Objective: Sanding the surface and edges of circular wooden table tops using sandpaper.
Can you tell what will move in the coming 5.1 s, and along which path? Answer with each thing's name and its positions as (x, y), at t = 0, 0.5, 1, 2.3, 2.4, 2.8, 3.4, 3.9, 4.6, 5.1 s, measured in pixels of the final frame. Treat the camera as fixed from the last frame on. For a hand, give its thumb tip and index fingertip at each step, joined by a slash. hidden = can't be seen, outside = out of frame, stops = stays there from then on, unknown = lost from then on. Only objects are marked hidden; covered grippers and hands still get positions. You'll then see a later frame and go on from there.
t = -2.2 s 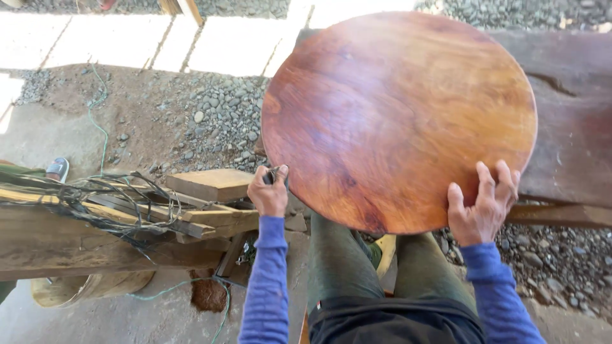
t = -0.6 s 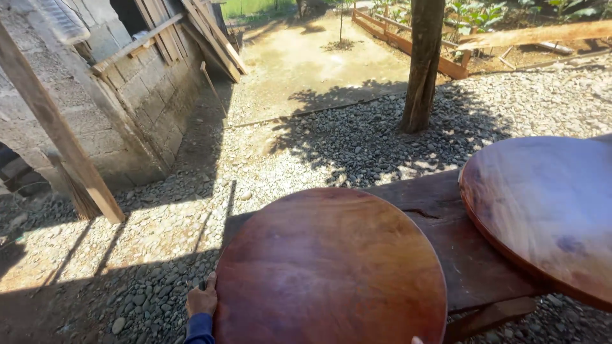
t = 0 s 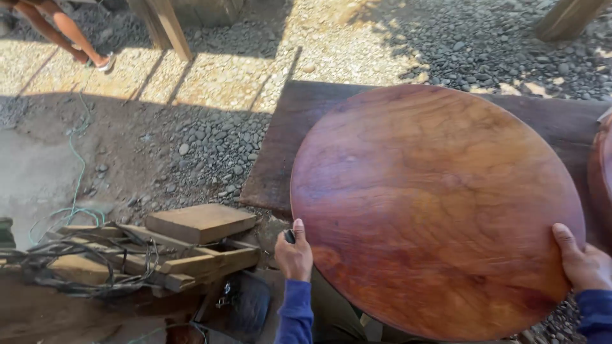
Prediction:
folded dark sandpaper: (290, 236) (312, 274) (321, 276) (293, 221) (291, 219) (299, 232) (291, 213) (307, 151) (333, 120) (298, 169)
left hand: (298, 219)/(296, 239) (320, 264)/(320, 268) (333, 261)/(329, 266) (306, 210)/(304, 216) (304, 203)/(302, 209) (311, 216)/(310, 221) (300, 199)/(299, 203) (316, 145)/(314, 146) (341, 112)/(337, 114) (306, 162)/(302, 166)
right hand: (554, 228)/(559, 246) (457, 199)/(482, 177) (432, 193)/(455, 169) (423, 189)/(447, 167) (423, 189)/(446, 166) (423, 190)/(446, 165) (415, 179)/(439, 152) (401, 163)/(427, 136) (459, 142)/(492, 121) (460, 142)/(492, 121)

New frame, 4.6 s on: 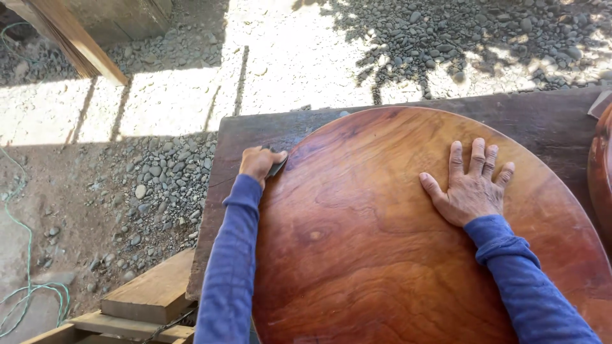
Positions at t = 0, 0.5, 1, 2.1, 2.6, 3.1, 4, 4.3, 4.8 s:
folded dark sandpaper: (276, 164) (241, 240) (232, 306) outside (422, 331) outside outside outside outside
left hand: (284, 154)/(279, 155) (250, 229)/(246, 235) (241, 291)/(238, 304) outside (439, 343)/(417, 333) outside outside outside outside
right hand: (423, 176)/(458, 142) (423, 181)/(457, 144) (410, 230)/(446, 193) outside (529, 305)/(569, 271) outside outside outside outside

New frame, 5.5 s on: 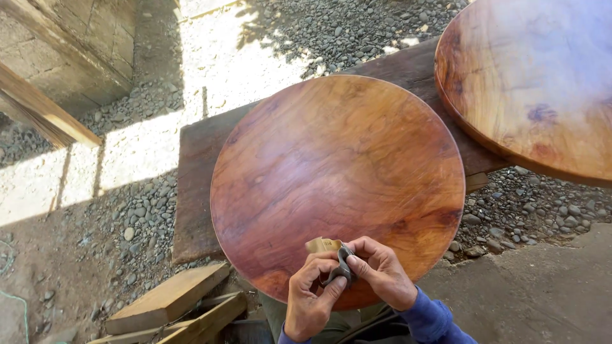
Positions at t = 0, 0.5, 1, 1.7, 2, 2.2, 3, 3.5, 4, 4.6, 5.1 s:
round reddish-brown wooden table top: (338, 190) (338, 190) (338, 190) (338, 190) (338, 190) (332, 182) (333, 189) (334, 183) (334, 184) (339, 177) (343, 174)
folded dark sandpaper: (335, 260) (332, 265) (324, 271) (266, 279) (280, 258) (346, 223) (364, 256) (388, 270) (389, 291) (310, 315) (296, 307)
left hand: (343, 278)/(341, 269) (329, 272)/(322, 270) (307, 267)/(307, 256) (225, 251)/(254, 260) (277, 226)/(270, 233) (350, 190)/(353, 181) (367, 230)/(366, 224) (396, 247)/(396, 235) (402, 265)/(399, 259) (312, 281)/(309, 283) (288, 273)/(288, 284)
right hand: (349, 260)/(342, 253) (355, 265)/(353, 257) (337, 286)/(347, 288) (351, 299)/(352, 286) (475, 208)/(473, 205) (438, 205)/(460, 190) (448, 172)/(451, 166) (453, 167)/(454, 166) (454, 164)/(455, 165) (459, 162)/(459, 163) (462, 166)/(463, 165)

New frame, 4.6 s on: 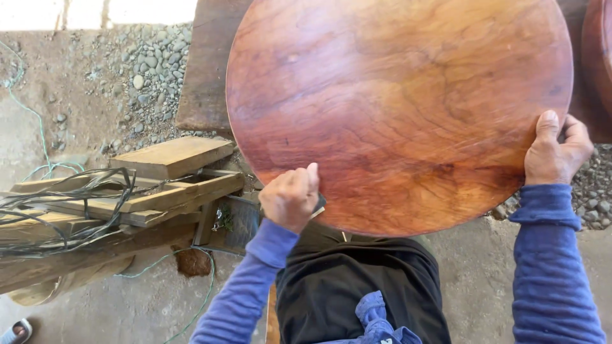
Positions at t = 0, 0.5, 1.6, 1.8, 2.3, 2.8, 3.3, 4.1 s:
round reddish-brown wooden table top: (398, 84) (401, 86) (369, 85) (369, 85) (369, 85) (360, 102) (359, 95) (388, 87)
folded dark sandpaper: (315, 205) (304, 193) (331, 182) (354, 173) (295, 167) (462, 177) (511, 193) (468, 193)
left hand: (329, 176)/(326, 176) (308, 158)/(304, 169) (302, 119)/(313, 146) (312, 137)/(347, 154) (295, 180)/(303, 155) (453, 207)/(466, 182) (482, 201)/(523, 188) (457, 201)/(489, 190)
right hand: (549, 116)/(547, 118) (548, 124)/(548, 124) (327, 212)/(349, 180) (366, 197)/(364, 188) (453, 174)/(480, 165) (500, 187)/(486, 159) (472, 192)/(460, 171) (528, 262)/(517, 228)

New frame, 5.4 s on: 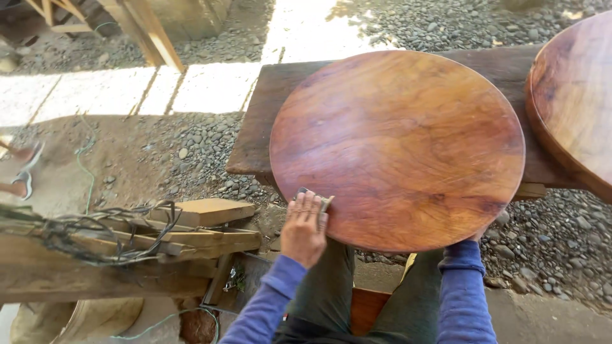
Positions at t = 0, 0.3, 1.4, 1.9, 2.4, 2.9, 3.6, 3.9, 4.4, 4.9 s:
round reddish-brown wooden table top: (397, 150) (390, 144) hidden (410, 164) (411, 166) (396, 209) (359, 158) stops
folded dark sandpaper: (317, 201) (348, 230) (266, 163) hidden hidden hidden (298, 274) (280, 313) (261, 318) (269, 321)
left hand: (333, 219)/(335, 199) (351, 242)/(356, 222) (270, 162)/(271, 163) (288, 128)/(284, 143) (280, 145)/(280, 162) (278, 235)/(287, 243) (292, 240)/(299, 246) (271, 279)/(278, 278) (250, 285)/(259, 285) (259, 288)/(269, 290)
right hand: (496, 208)/(476, 186) (491, 196)/(469, 173) unknown

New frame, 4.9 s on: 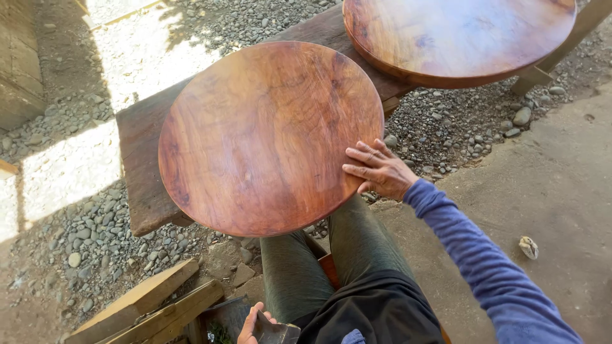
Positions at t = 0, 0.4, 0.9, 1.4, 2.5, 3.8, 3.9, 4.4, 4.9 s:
folded dark sandpaper: (275, 333) (274, 335) (279, 340) (287, 338) (319, 295) (401, 214) (395, 211) (371, 197) (369, 181)
left hand: (250, 309)/(261, 305) (245, 311)/(260, 302) (256, 312)/(268, 307) (268, 312)/(277, 308) (302, 269)/(309, 265) (354, 190)/(343, 160) (373, 176)/(366, 145) (306, 173)/(301, 147) (295, 166)/(288, 145)
right hand: (358, 192)/(345, 166) (382, 171)/(381, 144) (364, 209)/(358, 207) (370, 207)/(356, 205) (374, 149)/(359, 149) (401, 211)/(420, 202) (389, 206)/(406, 197) (366, 187)/(370, 180) (363, 178)/(369, 179)

